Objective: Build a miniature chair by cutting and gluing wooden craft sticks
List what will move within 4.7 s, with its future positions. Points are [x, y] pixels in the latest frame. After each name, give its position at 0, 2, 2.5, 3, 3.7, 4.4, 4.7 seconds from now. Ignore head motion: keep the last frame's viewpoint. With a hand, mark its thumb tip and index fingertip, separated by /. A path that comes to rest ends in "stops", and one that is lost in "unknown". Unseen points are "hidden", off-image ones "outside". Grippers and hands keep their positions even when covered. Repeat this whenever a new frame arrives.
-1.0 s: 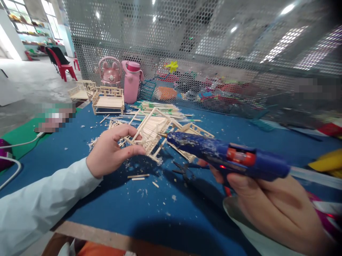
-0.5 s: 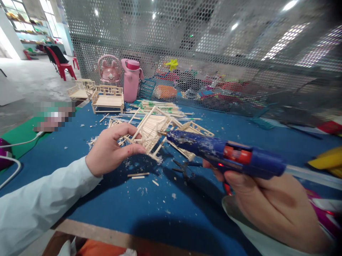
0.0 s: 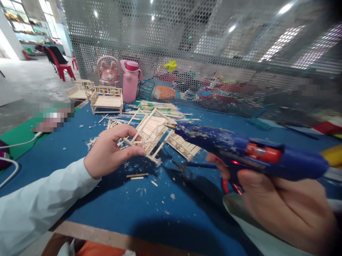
blue hot glue gun: [246, 154] [248, 156] [244, 132] [242, 120] [188, 138] stops
partly built wooden stick chair: [150, 134] [153, 137] [154, 136] [154, 132] [154, 135] [139, 110] [132, 100]
right hand: [234, 167]/[216, 165] [229, 170]/[208, 155] unknown

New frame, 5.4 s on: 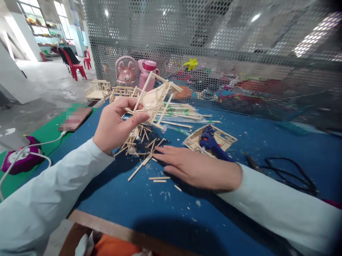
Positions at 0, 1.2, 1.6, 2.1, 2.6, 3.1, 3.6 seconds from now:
partly built wooden stick chair: [155, 101] [149, 93] [146, 91] [149, 95] [157, 110] [175, 137] [175, 138]
left hand: [148, 114]/[141, 112] [145, 106]/[136, 107] [145, 104]/[135, 104] [145, 107]/[137, 108] [153, 124]/[145, 120] [173, 161]/[165, 152] [178, 167]/[168, 157]
right hand: [161, 162]/[150, 153] [152, 139]/[136, 139] [138, 159]/[128, 146] [136, 151]/[133, 153] [146, 181]/[150, 182] [207, 147]/[200, 147] [206, 152]/[202, 160]

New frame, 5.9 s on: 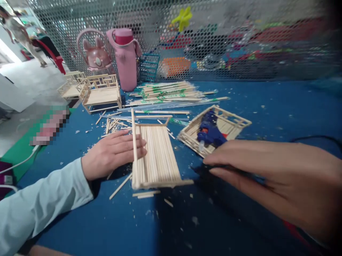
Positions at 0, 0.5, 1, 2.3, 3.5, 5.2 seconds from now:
partly built wooden stick chair: [154, 154] [129, 110] [71, 86] hidden hidden [140, 152]
left hand: [131, 156]/[149, 156] [102, 105]/[119, 104] [36, 94]/[47, 76] unknown

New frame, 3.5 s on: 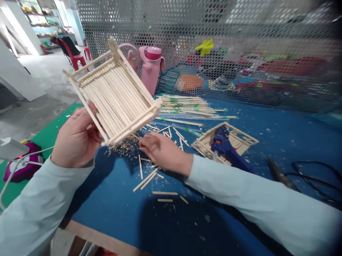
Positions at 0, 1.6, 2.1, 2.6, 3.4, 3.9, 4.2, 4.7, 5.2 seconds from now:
tiny cut wooden stick piece: hidden [207, 213] [199, 184] [194, 163] [187, 160] [185, 160] hidden hidden hidden
right hand: [144, 146]/[144, 151] [214, 209]/[207, 215] [204, 224]/[201, 229] [200, 165]/[200, 173] [193, 161]/[189, 166] [189, 161]/[184, 160] [190, 162]/[186, 162] [183, 170]/[178, 164] [172, 166]/[170, 153]

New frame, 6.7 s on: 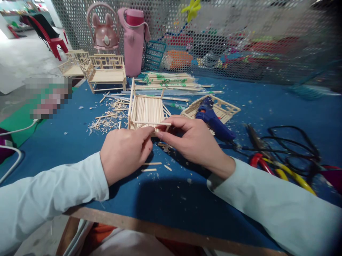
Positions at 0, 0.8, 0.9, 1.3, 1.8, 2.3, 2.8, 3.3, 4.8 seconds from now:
left hand: [148, 137]/[150, 133] [120, 103]/[120, 121] [122, 107]/[124, 116] [116, 111]/[124, 107] [117, 102]/[123, 109] [119, 104]/[126, 111] [126, 113]/[128, 112] [146, 139]/[148, 135] [142, 135]/[145, 130]
right hand: [156, 132]/[155, 132] [156, 131]/[156, 132] [156, 131]/[156, 133] [156, 135]/[155, 129] [156, 133]/[156, 131] [156, 132]/[156, 132] [156, 135]/[154, 127] [156, 133]/[155, 122] [155, 131]/[153, 123]

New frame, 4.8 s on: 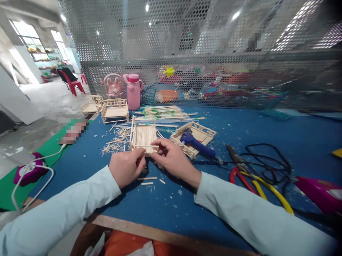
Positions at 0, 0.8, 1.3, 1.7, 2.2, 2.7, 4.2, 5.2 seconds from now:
left hand: [141, 156]/[143, 152] [148, 154]/[146, 150] [146, 153]/[147, 151] [148, 154]/[147, 151] [148, 153]/[147, 152] [148, 154]/[147, 149] [129, 154]/[139, 156] [123, 136]/[129, 135]
right hand: [152, 153]/[150, 146] [153, 154]/[149, 146] [151, 153]/[149, 146] [151, 153]/[149, 146] [151, 153]/[150, 146] [167, 146]/[163, 139] [166, 149]/[169, 154] [175, 153]/[169, 151]

